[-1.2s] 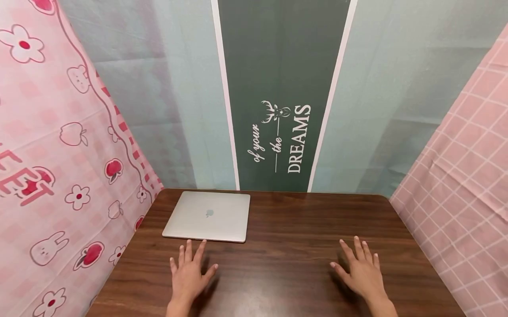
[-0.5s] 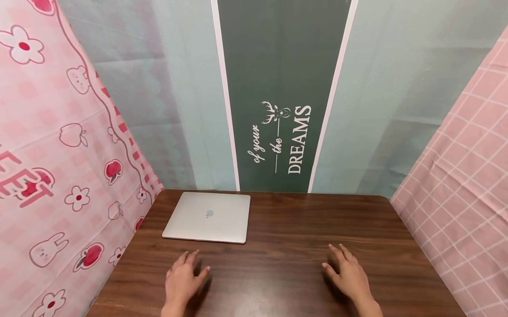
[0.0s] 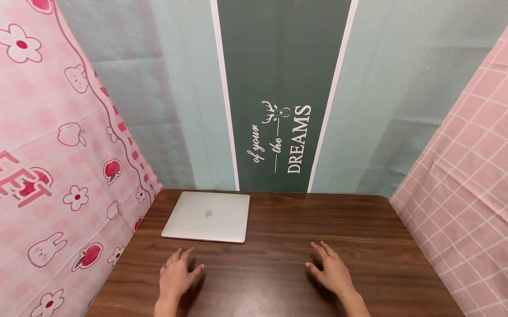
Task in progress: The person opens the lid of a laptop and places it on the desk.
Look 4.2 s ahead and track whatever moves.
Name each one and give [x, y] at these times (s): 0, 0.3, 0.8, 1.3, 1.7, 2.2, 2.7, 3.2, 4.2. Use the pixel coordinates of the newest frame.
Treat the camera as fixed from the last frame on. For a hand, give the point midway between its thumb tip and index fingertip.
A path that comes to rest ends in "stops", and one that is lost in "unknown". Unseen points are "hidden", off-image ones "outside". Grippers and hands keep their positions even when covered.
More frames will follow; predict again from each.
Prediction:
left hand: [200, 261] [197, 257] [191, 253] [182, 248] [175, 246] [173, 240] [170, 235] [173, 234] [177, 240]
right hand: [316, 257] [304, 256] [289, 255] [274, 255] [264, 252] [255, 245] [248, 240] [246, 240] [254, 244]

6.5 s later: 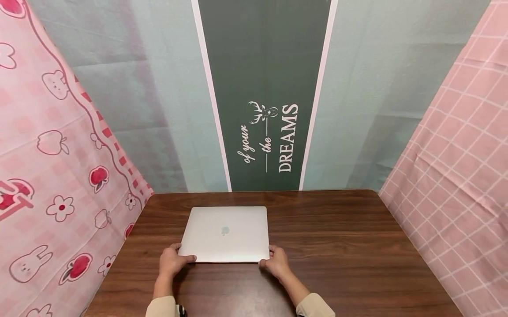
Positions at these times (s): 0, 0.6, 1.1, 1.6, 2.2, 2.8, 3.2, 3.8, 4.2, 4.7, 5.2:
silver laptop: [225, 232] [233, 235] [237, 236] [240, 236] [249, 237] [263, 239] [266, 240] stops
left hand: [189, 255] [196, 260] [201, 262] [204, 262] [212, 263] [227, 264] [231, 265] stops
right hand: [269, 259] [277, 260] [283, 261] [287, 261] [297, 262] [312, 265] [317, 268] [322, 268] [322, 268] [321, 266] [306, 259]

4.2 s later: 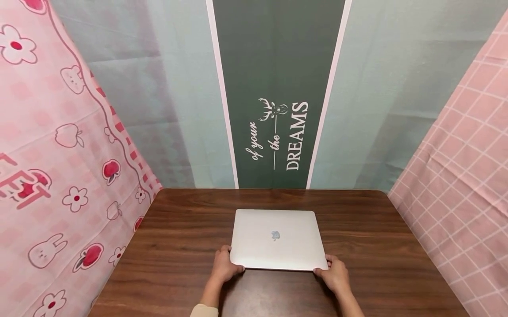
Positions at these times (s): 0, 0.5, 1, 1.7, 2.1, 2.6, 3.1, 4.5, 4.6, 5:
right hand: [328, 267] [328, 265] [312, 258] [280, 262] [274, 265] [276, 265] [276, 266] [276, 258] stops

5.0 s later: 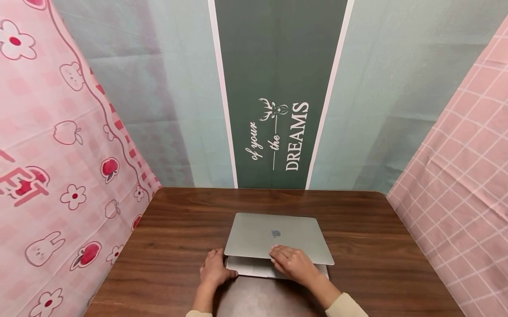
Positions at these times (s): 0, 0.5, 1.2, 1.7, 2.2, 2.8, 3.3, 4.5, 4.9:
left hand: [234, 264] [237, 270] stops
right hand: [276, 260] [276, 255] [278, 245] [281, 237] [280, 227] [283, 217] [287, 212] [298, 205] [308, 202]

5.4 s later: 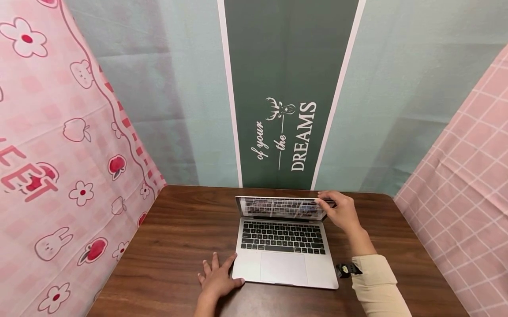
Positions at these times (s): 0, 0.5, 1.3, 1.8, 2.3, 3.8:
silver laptop: [284, 239] [284, 238] [284, 233] [284, 231] stops
right hand: [325, 201] [335, 197] [335, 187] [332, 181] [330, 176] [331, 173]

